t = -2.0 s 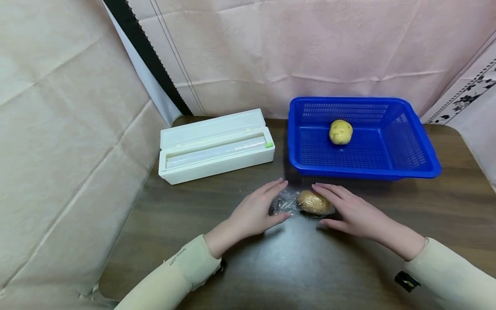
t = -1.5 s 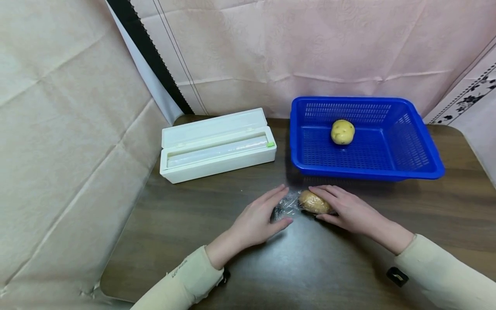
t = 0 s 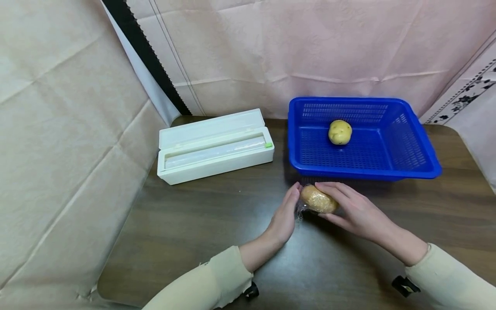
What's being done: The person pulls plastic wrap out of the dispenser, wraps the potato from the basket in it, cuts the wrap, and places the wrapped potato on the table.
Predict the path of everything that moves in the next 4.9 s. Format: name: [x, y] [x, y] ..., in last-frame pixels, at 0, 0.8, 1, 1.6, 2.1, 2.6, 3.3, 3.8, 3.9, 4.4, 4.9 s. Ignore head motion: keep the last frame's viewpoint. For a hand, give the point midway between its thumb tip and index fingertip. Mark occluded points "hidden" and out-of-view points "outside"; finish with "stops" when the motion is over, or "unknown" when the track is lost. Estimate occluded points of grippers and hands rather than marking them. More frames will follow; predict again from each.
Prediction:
left hand: [295, 185] [294, 182] [292, 182] [292, 178] [296, 183] [285, 186] [273, 196] [257, 192] [251, 189] [216, 171] [193, 164]
right hand: [317, 199] [312, 201] [314, 200] [311, 201] [318, 201] [324, 199] [330, 198] [344, 201] [345, 199] [323, 182] [286, 165]

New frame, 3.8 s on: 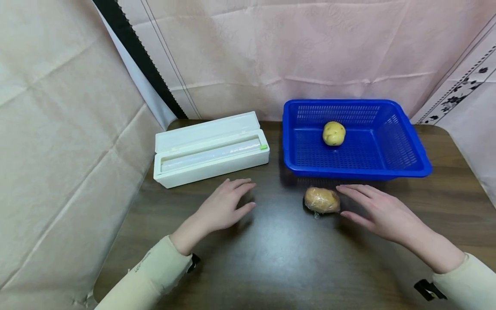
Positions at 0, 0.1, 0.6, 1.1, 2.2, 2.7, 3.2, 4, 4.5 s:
left hand: [253, 194] [247, 190] [212, 174] [189, 167] [182, 169] [179, 170] [178, 171] [177, 170] [176, 166]
right hand: [338, 200] [338, 199] [316, 182] [281, 166] [236, 158] [239, 160] [240, 162] [242, 153] [240, 146]

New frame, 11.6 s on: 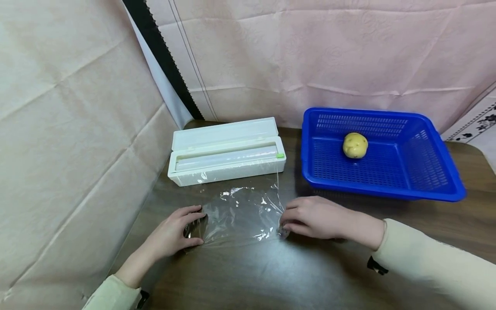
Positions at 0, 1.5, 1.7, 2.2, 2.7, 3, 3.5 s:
right hand: [283, 226] [353, 130] [355, 129] [357, 133] [345, 141] [340, 147] unknown

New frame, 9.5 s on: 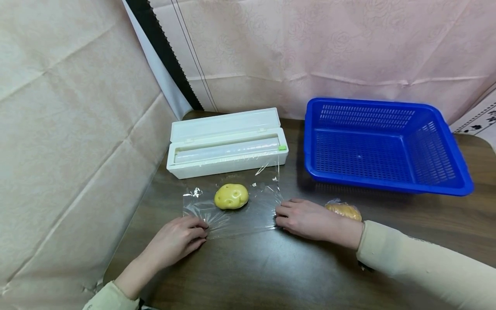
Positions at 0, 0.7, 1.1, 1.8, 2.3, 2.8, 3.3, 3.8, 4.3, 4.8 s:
clear plastic wrap sheet: [235, 212] [236, 206] [237, 194] [238, 193] [238, 193] [238, 192] [238, 190] [233, 190] [232, 188] [231, 184]
left hand: [203, 239] [196, 226] [192, 206] [198, 197] [211, 195] [226, 207] [226, 202] [226, 200] [226, 197] [226, 190]
right hand: [280, 225] [281, 213] [277, 194] [273, 181] [272, 182] [274, 180] [273, 179] [247, 201] [240, 197] [238, 189]

